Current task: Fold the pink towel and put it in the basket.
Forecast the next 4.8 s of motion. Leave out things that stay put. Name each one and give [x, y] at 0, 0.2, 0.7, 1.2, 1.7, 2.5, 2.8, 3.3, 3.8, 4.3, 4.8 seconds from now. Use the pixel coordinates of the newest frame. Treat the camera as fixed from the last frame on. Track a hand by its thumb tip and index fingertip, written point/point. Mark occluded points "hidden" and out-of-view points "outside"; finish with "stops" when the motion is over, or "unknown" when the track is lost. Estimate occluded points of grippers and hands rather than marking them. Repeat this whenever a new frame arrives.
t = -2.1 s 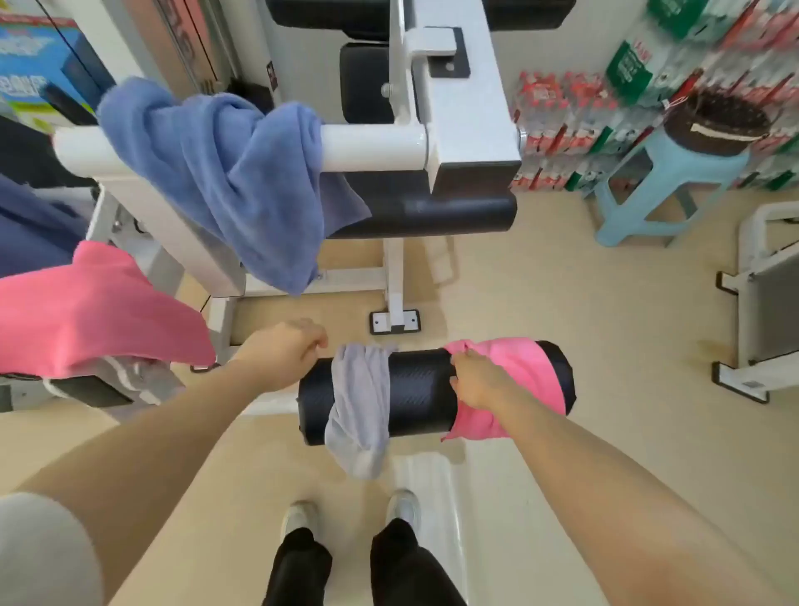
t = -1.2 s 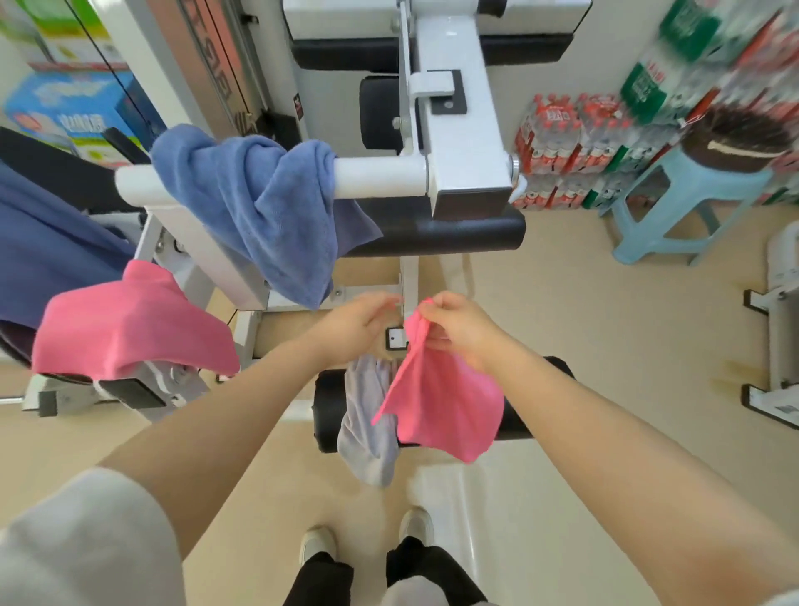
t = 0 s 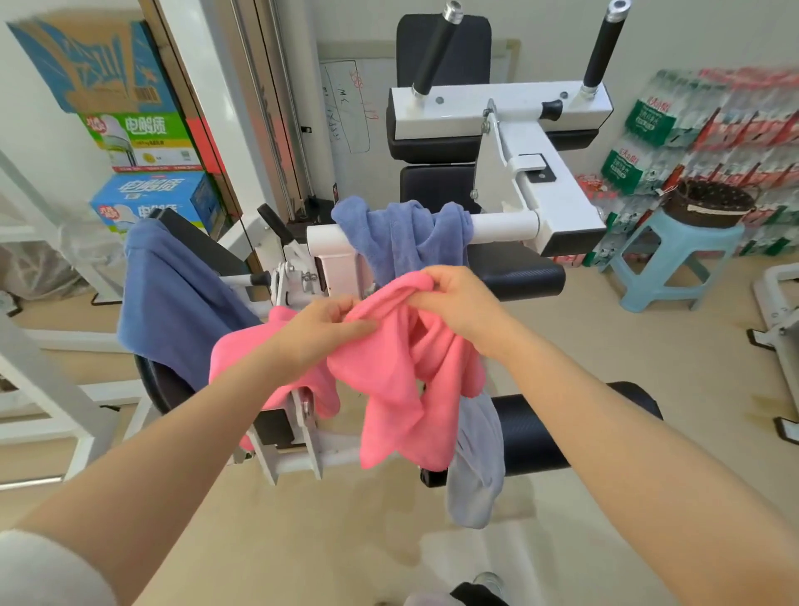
bright pink towel: [409, 365] [406, 341] [443, 373] [477, 322] [572, 312] [583, 338] [615, 343] [632, 357] [636, 353] [653, 348] [566, 341]
left hand: [382, 327]/[378, 325] [348, 296]/[353, 301] [445, 329]/[442, 330] [430, 259]/[415, 277] [516, 254]/[525, 251] [545, 268]/[548, 267] [573, 274]/[575, 274] [584, 268]/[590, 255] [599, 266]/[615, 256] [533, 253]/[549, 248] [471, 292]/[497, 297]
right hand: [404, 296]/[407, 298] [409, 300]/[403, 291] [440, 302]/[427, 285] [535, 287]/[521, 295] [591, 248]/[587, 234] [598, 252]/[593, 261] [565, 283]/[584, 285] [592, 286]/[595, 283] [599, 272]/[609, 291] [663, 360]/[643, 369] [596, 315]/[607, 323]

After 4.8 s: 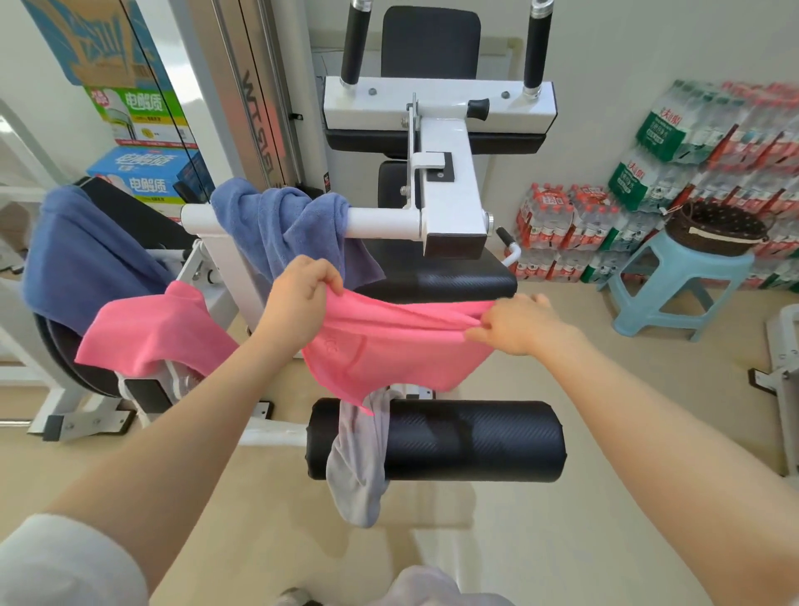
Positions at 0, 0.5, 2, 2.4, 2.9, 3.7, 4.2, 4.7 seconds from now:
bright pink towel: [397, 344] [394, 345] [444, 432] [436, 445] [464, 364] [462, 430] [457, 408] [461, 424]
left hand: [311, 283]/[339, 292] [319, 281]/[325, 272] [359, 410]/[355, 425] [377, 411]/[371, 423] [388, 299]/[405, 310] [417, 412]/[417, 429] [382, 362]/[389, 375] [392, 419]/[388, 425]
right hand: [462, 324]/[486, 334] [494, 292]/[507, 304] [539, 455]/[532, 452] [535, 453]/[529, 449] [560, 331]/[563, 327] [563, 442]/[559, 444] [530, 373]/[526, 380] [544, 426]/[546, 431]

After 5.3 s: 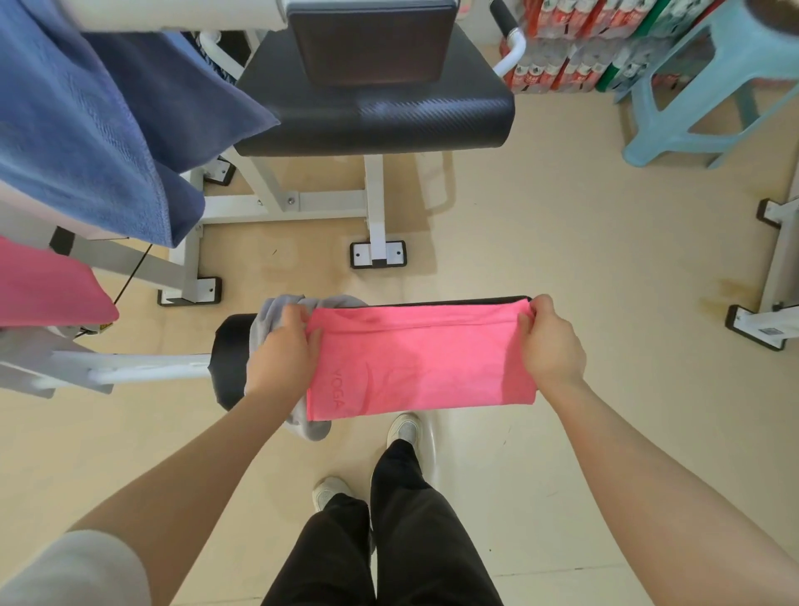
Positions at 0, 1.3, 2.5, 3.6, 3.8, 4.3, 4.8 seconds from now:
bright pink towel: [421, 357] [425, 356] [355, 359] [349, 358] [357, 361] [661, 286] outside
left hand: [311, 320]/[306, 311] [429, 392]/[429, 308] [313, 315]/[314, 315] [311, 327]/[326, 324] [330, 331]/[329, 318] [640, 218]/[654, 251] outside
right hand: [533, 313]/[535, 311] [508, 349]/[514, 356] [394, 352]/[388, 335] [371, 338]/[397, 344] [374, 340]/[388, 342] [735, 237]/[699, 248] outside

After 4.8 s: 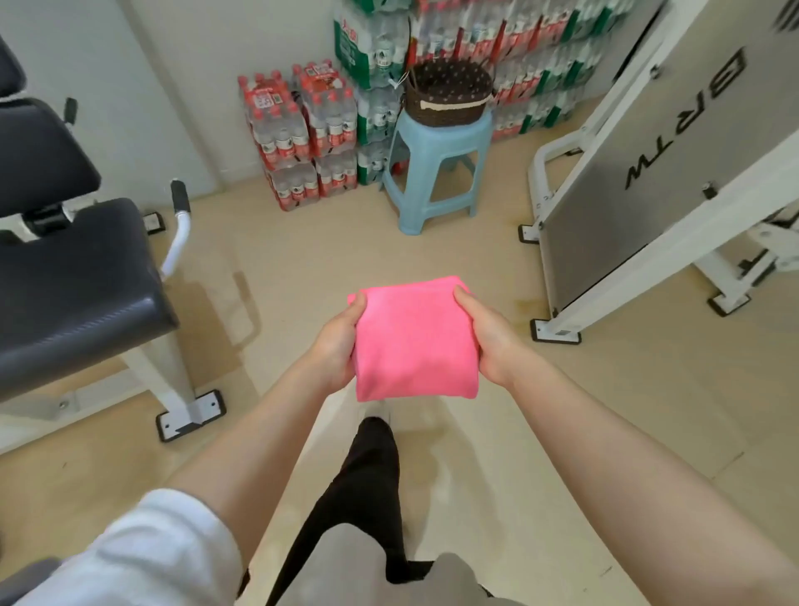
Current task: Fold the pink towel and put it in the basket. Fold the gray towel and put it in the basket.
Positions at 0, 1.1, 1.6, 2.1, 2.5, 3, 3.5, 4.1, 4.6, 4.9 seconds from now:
bright pink towel: [416, 340] [470, 45] [453, 72] [444, 101] [439, 90] stops
left hand: [364, 292]/[391, 305] [445, 49]/[444, 30] [445, 77]/[436, 64] [432, 114]/[426, 91] [437, 72]/[433, 77] [384, 62]/[373, 68] [416, 264]/[401, 271] [245, 526]/[234, 521] outside outside
right hand: [450, 289]/[434, 303] [483, 33]/[481, 42] [467, 74]/[465, 68] [450, 114]/[451, 91] [460, 69]/[458, 73] [401, 50]/[407, 53] [409, 219]/[412, 225] [192, 422]/[201, 429] outside outside

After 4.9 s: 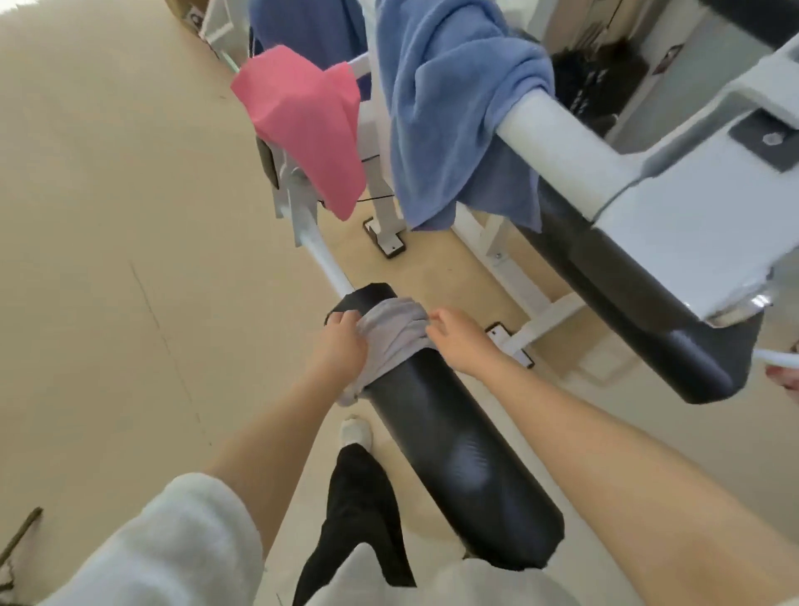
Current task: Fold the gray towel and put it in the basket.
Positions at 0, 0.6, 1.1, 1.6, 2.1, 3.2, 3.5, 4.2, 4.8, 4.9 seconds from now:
light gray towel: [390, 337] [394, 363] [468, 394] [514, 468] [519, 477] [470, 386] [459, 379] [459, 317] [455, 312] [462, 318]
left hand: [357, 332]/[355, 315] [414, 307]/[418, 317] [486, 335]/[482, 334] [532, 473]/[538, 454] [476, 413]/[468, 418] [493, 357]/[500, 351] [470, 358]/[480, 351] [434, 259]/[445, 239] [451, 245]/[450, 243] [453, 243]/[454, 236]
right hand: [428, 323]/[429, 315] [423, 342]/[415, 330] [522, 409]/[514, 430] [574, 485]/[559, 485] [654, 509]/[637, 497] [521, 373]/[520, 385] [466, 326]/[459, 330] [521, 352]/[510, 367] [502, 327]/[493, 345] [527, 329]/[512, 338]

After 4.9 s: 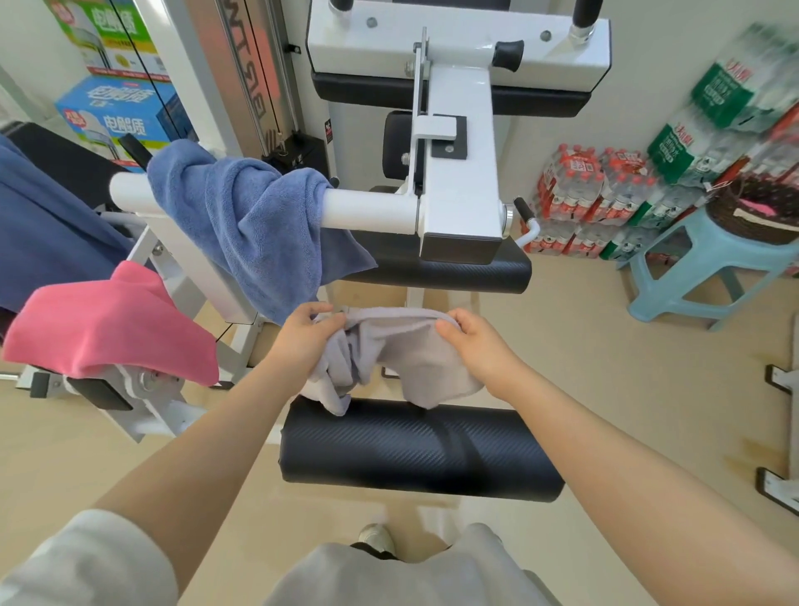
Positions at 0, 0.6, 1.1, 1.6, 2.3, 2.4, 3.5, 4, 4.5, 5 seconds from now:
light gray towel: [390, 354] [413, 365] [392, 362] [385, 375] [366, 361] [360, 359] [403, 340] [430, 357] [447, 492] [453, 470]
left hand: [346, 311]/[341, 307] [381, 327]/[413, 289] [374, 297]/[385, 313] [369, 311]/[388, 314] [316, 275]/[327, 294] [310, 275]/[316, 293] [312, 285]/[317, 294] [328, 326]/[335, 336] [345, 480]/[348, 500] [350, 404]/[359, 417]
right hand: [435, 318]/[433, 332] [393, 314]/[382, 308] [400, 314]/[386, 302] [375, 307]/[399, 326] [399, 360]/[417, 368] [419, 382]/[440, 382] [501, 306]/[510, 308] [529, 352]/[526, 351] [538, 490]/[535, 496] [553, 404]/[548, 407]

